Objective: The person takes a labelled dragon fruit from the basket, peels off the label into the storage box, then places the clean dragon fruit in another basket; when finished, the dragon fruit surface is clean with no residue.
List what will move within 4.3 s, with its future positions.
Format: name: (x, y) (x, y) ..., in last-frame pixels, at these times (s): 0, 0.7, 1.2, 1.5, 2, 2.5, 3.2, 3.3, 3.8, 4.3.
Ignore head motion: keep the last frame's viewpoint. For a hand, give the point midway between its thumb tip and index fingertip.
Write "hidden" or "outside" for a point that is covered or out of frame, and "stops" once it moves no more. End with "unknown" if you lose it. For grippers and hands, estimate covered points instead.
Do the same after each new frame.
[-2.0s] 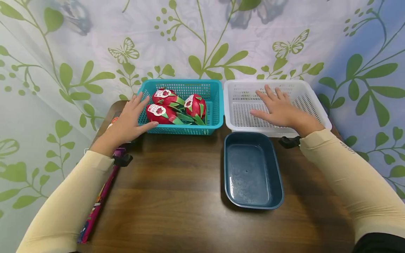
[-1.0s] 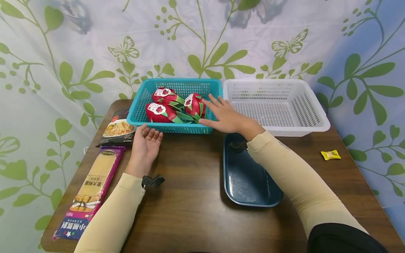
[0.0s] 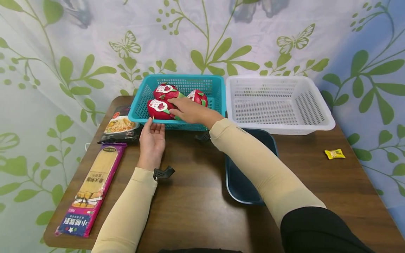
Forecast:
red dragon fruit: (162, 110) (161, 110) (160, 110) (159, 110) (157, 105) (156, 95) (183, 132) (184, 137) (184, 156) (183, 157)
white fruit label sticker: (158, 105) (158, 105) (158, 105) (158, 105) (155, 100) (155, 89) (182, 127) (183, 133) (182, 152) (180, 154)
right hand: (171, 107) (165, 109) (166, 109) (165, 109) (162, 105) (160, 96) (187, 132) (188, 138) (189, 156) (187, 157)

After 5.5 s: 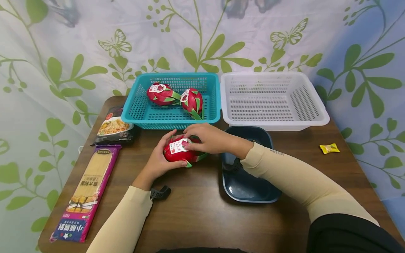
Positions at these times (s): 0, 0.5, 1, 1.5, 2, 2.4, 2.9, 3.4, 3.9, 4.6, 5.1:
red dragon fruit: (183, 150) (184, 150) (184, 149) (184, 150) (184, 149) (183, 150) (177, 153) (173, 139) (240, 88) (255, 97) (250, 94)
white fruit label sticker: (180, 145) (210, 150) (239, 152) stops
left hand: (183, 145) (183, 145) (182, 146) (183, 145) (182, 145) (182, 147) (175, 151) (170, 134) (240, 82) (262, 91) (250, 84)
right hand: (187, 145) (217, 148) (250, 150) (273, 133) (294, 124) stops

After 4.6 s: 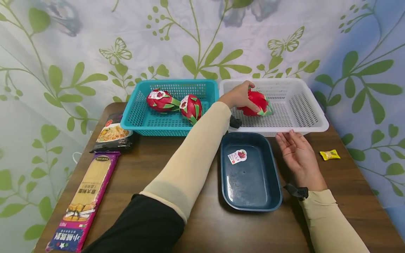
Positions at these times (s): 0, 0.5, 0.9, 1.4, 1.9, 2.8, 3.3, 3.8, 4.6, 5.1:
left hand: (260, 97) (249, 90) (238, 85) (176, 126) (160, 138) (156, 127) stops
right hand: (295, 128) (294, 127) (294, 128) (294, 127) (293, 128) (294, 129) (296, 128) (291, 131) (200, 110) (189, 103)

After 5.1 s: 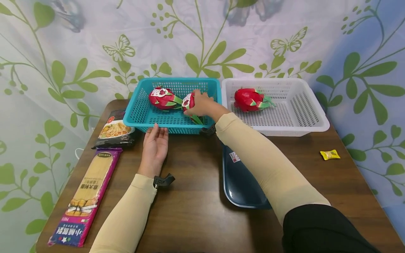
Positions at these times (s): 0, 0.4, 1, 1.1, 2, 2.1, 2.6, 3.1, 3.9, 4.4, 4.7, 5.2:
red dragon fruit: (192, 105) (191, 107) (194, 104) (193, 101) (175, 122) (176, 141) (185, 162) (187, 160) (188, 156) (188, 156) (186, 156) (190, 154)
white fruit label sticker: (187, 100) (187, 101) (190, 97) (189, 94) (173, 115) (175, 134) (185, 160) (185, 157) (185, 152) (185, 153) (185, 180) (242, 156)
left hand: (157, 125) (156, 125) (156, 125) (156, 125) (157, 124) (158, 123) (157, 124) (157, 125) (189, 155) stops
right hand: (192, 101) (190, 103) (194, 100) (193, 98) (177, 121) (180, 139) (189, 162) (190, 160) (194, 151) (192, 151) (193, 167) (248, 154)

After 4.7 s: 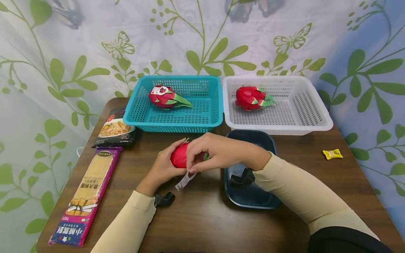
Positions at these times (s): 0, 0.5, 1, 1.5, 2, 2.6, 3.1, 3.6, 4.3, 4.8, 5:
red dragon fruit: (186, 155) (190, 153) (190, 154) (190, 154) (190, 154) (190, 154) (190, 154) (190, 154) (203, 119) (258, 104) (261, 110)
white fruit label sticker: (185, 181) (243, 156) (243, 169) stops
left hand: (191, 154) (192, 153) (192, 153) (192, 153) (192, 153) (192, 153) (192, 153) (192, 153) (203, 114) (262, 102) (267, 108)
right hand: (193, 168) (249, 154) (251, 166) (253, 159) (260, 146) (290, 130) (298, 125) stops

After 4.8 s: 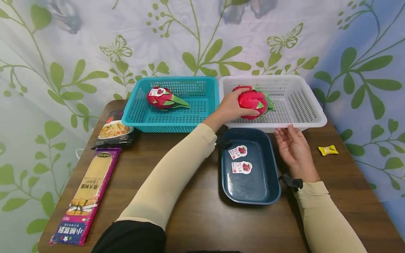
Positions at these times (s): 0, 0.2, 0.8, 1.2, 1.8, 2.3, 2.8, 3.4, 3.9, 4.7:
red dragon fruit: (253, 103) (256, 108) (249, 114) (244, 114) stops
left hand: (257, 101) (261, 106) (247, 109) (227, 115) (187, 129) (158, 126) stops
right hand: (293, 122) (293, 122) (292, 123) (292, 122) (292, 122) (292, 123) (292, 123) (292, 123) (292, 123) (279, 123)

